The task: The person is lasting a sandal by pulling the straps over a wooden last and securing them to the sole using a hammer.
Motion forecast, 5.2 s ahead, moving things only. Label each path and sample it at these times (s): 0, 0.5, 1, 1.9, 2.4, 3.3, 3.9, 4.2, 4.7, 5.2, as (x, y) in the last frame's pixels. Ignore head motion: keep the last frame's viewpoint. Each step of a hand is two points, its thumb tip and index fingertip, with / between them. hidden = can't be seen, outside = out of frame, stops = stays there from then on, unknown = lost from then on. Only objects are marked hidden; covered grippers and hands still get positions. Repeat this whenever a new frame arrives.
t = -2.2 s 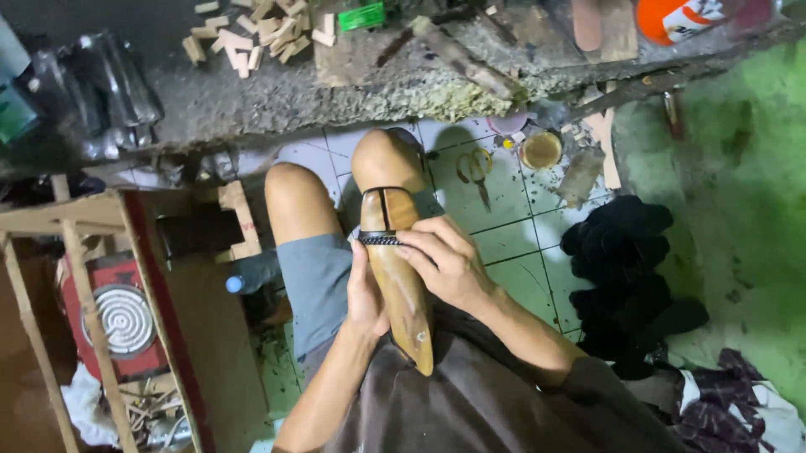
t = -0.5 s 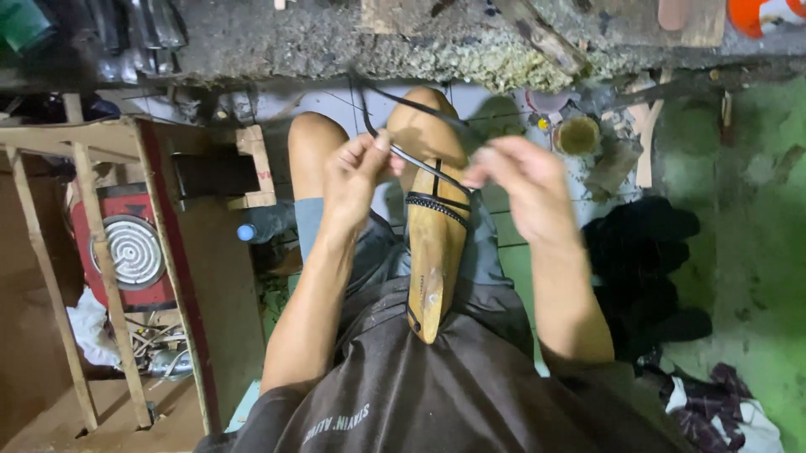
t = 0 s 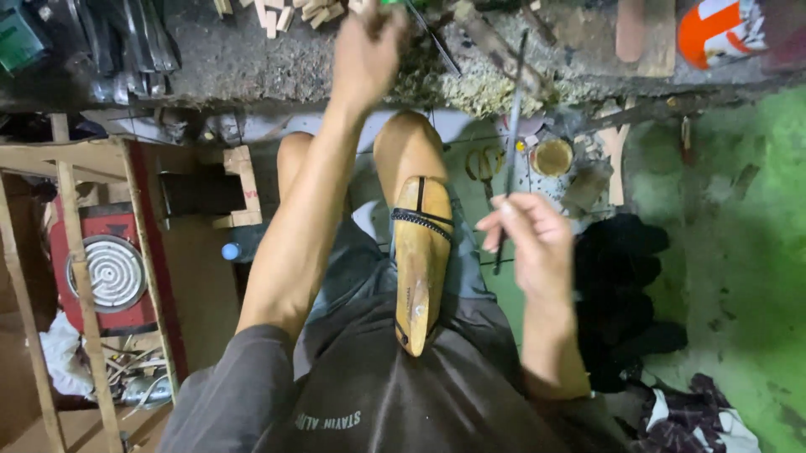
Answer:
wooden shoe last with sandal: (419, 262) (419, 262) (419, 262) (419, 262) (430, 278) (420, 286) (372, 183) (361, 185) (354, 181) (367, 174)
thin black strap: (511, 151) (402, 177) (420, 248) (431, 285) (427, 290) (413, 296) (360, 183) (358, 188) (354, 182) (352, 176)
thin black strap: (431, 35) (449, 66) stops
left hand: (399, 14)/(403, 32) (411, 174)/(409, 162) (389, 230)/(380, 250) (397, 307)/(401, 304) (394, 307)/(404, 310) (409, 316)/(416, 311) (358, 227)/(349, 190) (356, 228)/(352, 199) (352, 226)/(356, 196) (360, 206)/(347, 183)
right hand: (502, 207)/(493, 206) (445, 238)/(436, 239) (467, 269)/(461, 273) (452, 298)/(457, 309) (451, 300)/(449, 306) (444, 317)/(429, 312) (368, 215)/(367, 219) (369, 227)/(368, 224) (370, 221)/(369, 220) (370, 208)/(375, 209)

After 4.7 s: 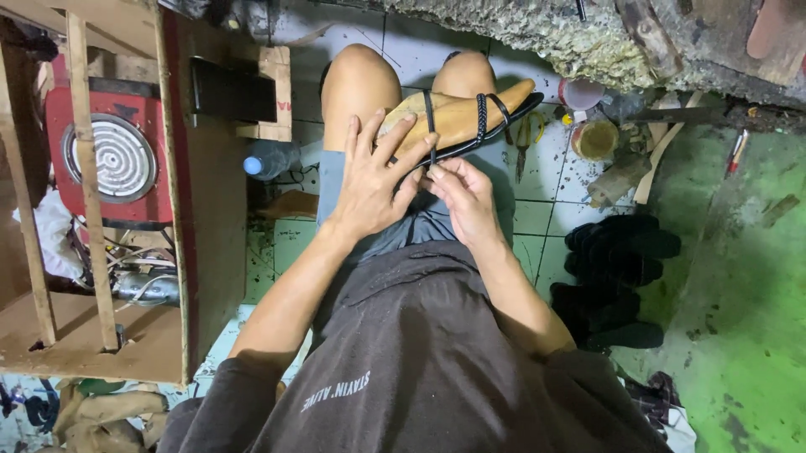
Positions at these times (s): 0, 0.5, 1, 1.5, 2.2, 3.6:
wooden shoe last with sandal: (447, 122) (449, 115) (469, 107) (434, 138) (446, 137) (431, 134)
thin black strap: (429, 121) (423, 113) (420, 124) (433, 137) (449, 155) hidden
left hand: (418, 171)/(433, 138) (429, 150)/(421, 120) (442, 189)/(410, 136) (447, 170)/(457, 113) (448, 164)/(455, 124) (450, 116)/(426, 95)
right hand: (433, 169)/(430, 168) (429, 153)/(433, 156) (426, 166)/(462, 167) (446, 179)/(451, 180) (465, 177)/(458, 174) (650, 22)/(629, 3)

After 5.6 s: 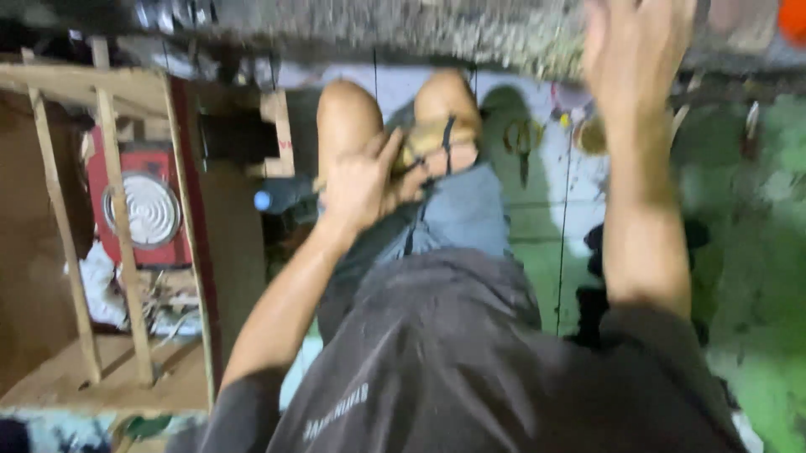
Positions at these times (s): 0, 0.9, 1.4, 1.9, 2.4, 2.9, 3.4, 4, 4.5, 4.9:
wooden shoe last with sandal: (403, 156) (416, 205) (444, 234) (449, 232) (459, 227) (459, 227) (459, 227) (459, 227) (459, 227) (452, 227)
thin black strap: hidden (418, 214) (444, 238) (450, 239) (457, 235) (457, 235) (457, 235) (457, 235) (457, 235) (448, 241)
thin black strap: hidden hidden hidden hidden (467, 172) (449, 186) (447, 187) (495, 174) (469, 204) (460, 205)
left hand: (422, 190)/(399, 128) (386, 173)/(427, 170) (417, 216)/(473, 248) (435, 241)/(449, 220) (457, 184)/(457, 166) (427, 172)/(419, 172) (428, 175)/(426, 179) (478, 185)/(487, 191) (449, 196)/(435, 201) (438, 190)/(422, 200)

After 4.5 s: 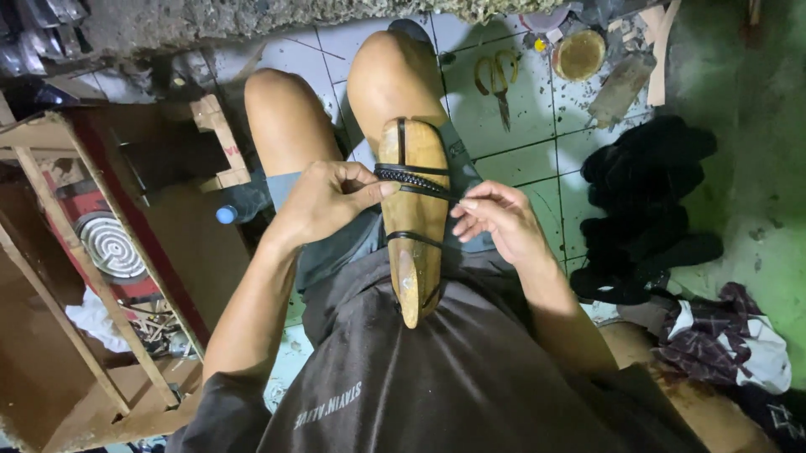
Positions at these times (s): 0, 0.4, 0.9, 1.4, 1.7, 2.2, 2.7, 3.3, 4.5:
wooden shoe last with sandal: (412, 220) (407, 222) (324, 282) (318, 294) (320, 292) (330, 292) (311, 223) (318, 171) (316, 150)
thin black strap: (411, 235) (403, 240) (335, 312) (326, 324) (329, 325) (341, 334) (342, 262) (345, 158) (304, 152)
thin black strap: (422, 190) (413, 192) (319, 267) (307, 287) (310, 291) (332, 293) (330, 234) (312, 169) (304, 159)
left hand: (392, 193)/(380, 199) (382, 184)/(368, 198) (293, 268)/(289, 266) (274, 284)/(299, 237) (293, 283)/(305, 246) (306, 292)/(293, 275) (326, 248)/(243, 188) (316, 199)/(272, 181) (315, 207)/(214, 165)
right hand: (465, 204)/(463, 203) (449, 209)/(447, 205) (360, 252)/(361, 247) (336, 273)/(335, 271) (342, 277)/(337, 270) (344, 301)/(319, 273) (339, 190)/(356, 188) (331, 243)/(330, 238) (326, 172)/(336, 181)

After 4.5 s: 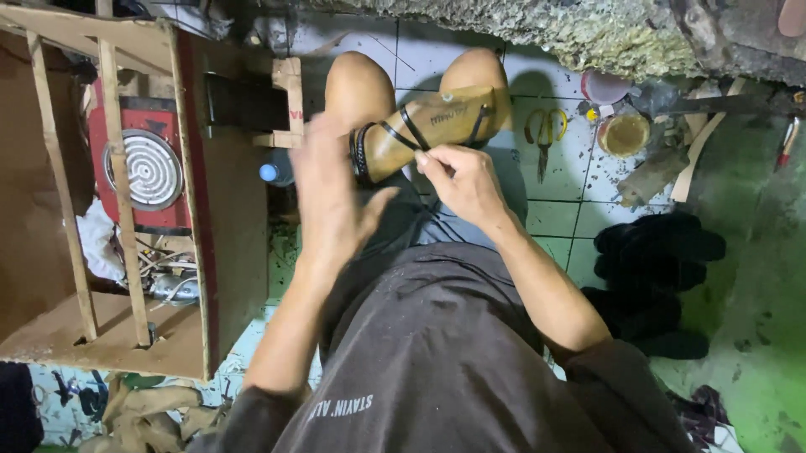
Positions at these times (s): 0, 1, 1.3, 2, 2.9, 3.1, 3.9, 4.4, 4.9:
wooden shoe last with sandal: (422, 131) (428, 101) (427, 100) (425, 101) (418, 105) (417, 97) (419, 103) (419, 106) (410, 110)
thin black strap: (401, 137) (438, 113) (438, 121) (439, 114) hidden hidden hidden hidden hidden
wooden-handled hammer: hidden hidden hidden hidden hidden (585, 34) (485, 132) (478, 136) outside
left hand: (389, 184)/(329, 113) (435, 133)/(441, 81) (436, 129)/(448, 90) (442, 127)/(447, 82) (445, 90)/(432, 69) (444, 76)/(427, 61) (433, 61)/(408, 86) (432, 62)/(404, 91) (450, 140)/(415, 81)
right hand: (417, 155)/(420, 166) (445, 134)/(433, 151) (447, 142)/(438, 155) (447, 138)/(437, 149) outside (583, 68)/(577, 77) (495, 166)/(498, 161) (493, 173)/(488, 187) (617, 13)/(628, 31)

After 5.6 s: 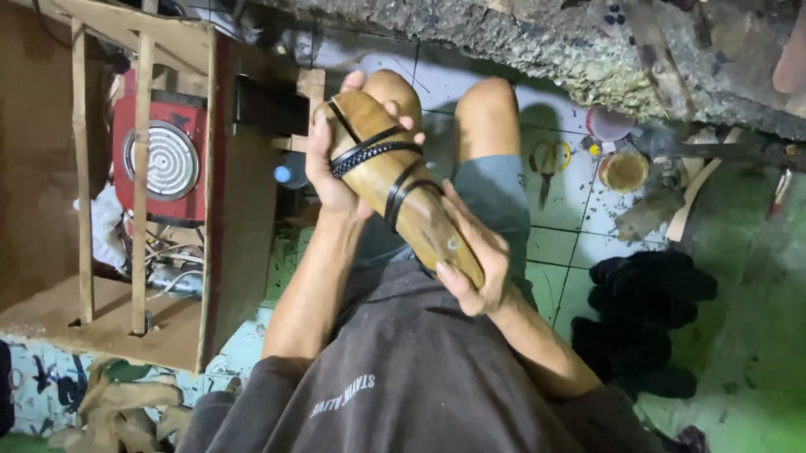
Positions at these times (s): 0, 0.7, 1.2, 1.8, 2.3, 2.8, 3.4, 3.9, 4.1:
wooden shoe last with sandal: (401, 186) (419, 198) (403, 177) (405, 171) (403, 159) (444, 156) (449, 121) (412, 135) (417, 146)
left hand: (319, 125)/(351, 74) (389, 160)/(437, 158) (314, 137)/(396, 100) (343, 152)/(424, 124) (379, 142)/(433, 134) (459, 195)/(487, 119) (468, 142)/(489, 86) (403, 110)/(433, 115) (408, 115)/(431, 126)
right hand: (440, 267)/(446, 198) (435, 204)/(432, 184) (436, 264)/(462, 210) (426, 265)/(454, 208) (403, 242)/(458, 195) (518, 183)/(526, 174) (519, 160)/(529, 140) (452, 214)/(443, 194) (456, 215)/(445, 201)

